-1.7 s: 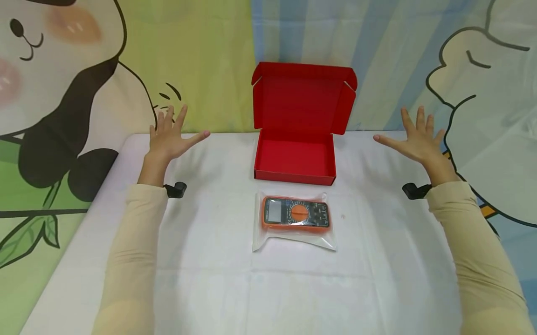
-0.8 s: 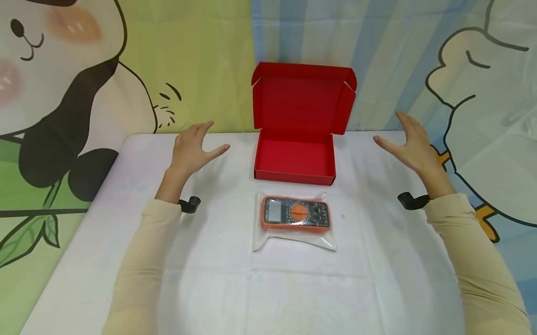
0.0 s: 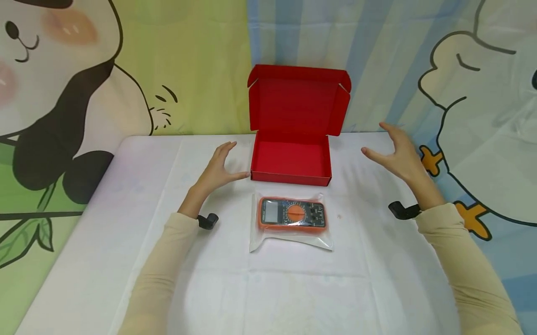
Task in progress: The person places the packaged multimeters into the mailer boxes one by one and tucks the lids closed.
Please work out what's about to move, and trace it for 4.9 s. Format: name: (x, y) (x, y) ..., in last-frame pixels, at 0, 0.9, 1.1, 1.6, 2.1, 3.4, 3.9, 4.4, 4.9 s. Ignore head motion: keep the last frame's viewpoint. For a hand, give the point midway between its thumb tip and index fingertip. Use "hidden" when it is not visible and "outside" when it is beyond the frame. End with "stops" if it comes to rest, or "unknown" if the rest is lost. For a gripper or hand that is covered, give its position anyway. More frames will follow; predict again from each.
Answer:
left hand: (240, 158) (255, 167) stops
right hand: (372, 135) (365, 154) (360, 159) (346, 167) (325, 181) (285, 216) (286, 216) (287, 218) (289, 214)

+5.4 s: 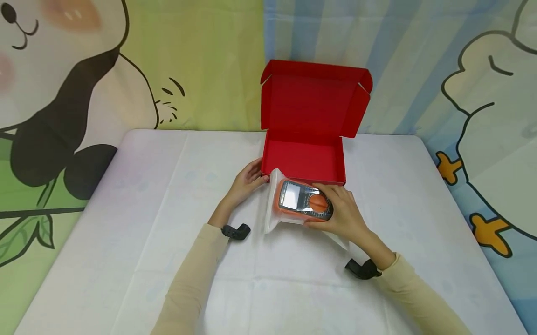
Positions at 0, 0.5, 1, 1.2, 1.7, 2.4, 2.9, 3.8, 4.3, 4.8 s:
orange multimeter in plastic bag: (310, 204) (315, 190) (314, 184) (313, 182) (310, 178) (309, 168) (304, 164) (304, 160) stops
right hand: (307, 207) (313, 192) (311, 186) (310, 184) (308, 180) (306, 171) (301, 165) (302, 159) stops

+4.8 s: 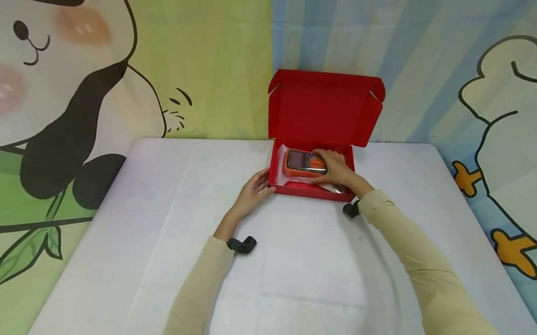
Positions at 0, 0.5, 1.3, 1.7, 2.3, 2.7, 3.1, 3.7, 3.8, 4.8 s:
red cardboard mailer box: (317, 143) (317, 143) (317, 143) (317, 143) (317, 143) (317, 143) (317, 143) (317, 143) (317, 143) (317, 162)
left hand: (271, 178) (270, 179) (265, 169) (262, 144) (271, 127) (274, 130) (269, 130) (262, 130) stops
right hand: (309, 167) (308, 167) (323, 160) (359, 135) (369, 125) (369, 128) (376, 128) (380, 131) (379, 132) (377, 137)

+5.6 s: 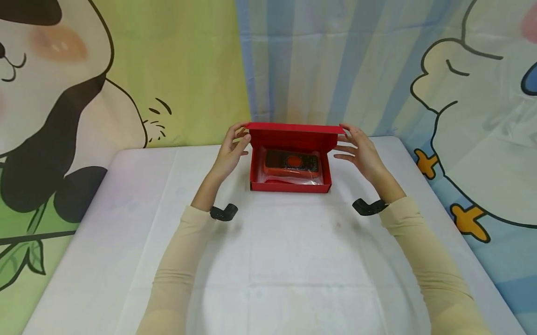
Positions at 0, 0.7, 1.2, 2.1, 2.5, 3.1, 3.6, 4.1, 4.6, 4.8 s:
left hand: (245, 129) (248, 146) (247, 154) (248, 172) (248, 178) (249, 185) (250, 188) stops
right hand: (343, 125) (337, 146) (335, 159) (332, 176) (330, 177) (329, 185) (328, 189) (326, 191) stops

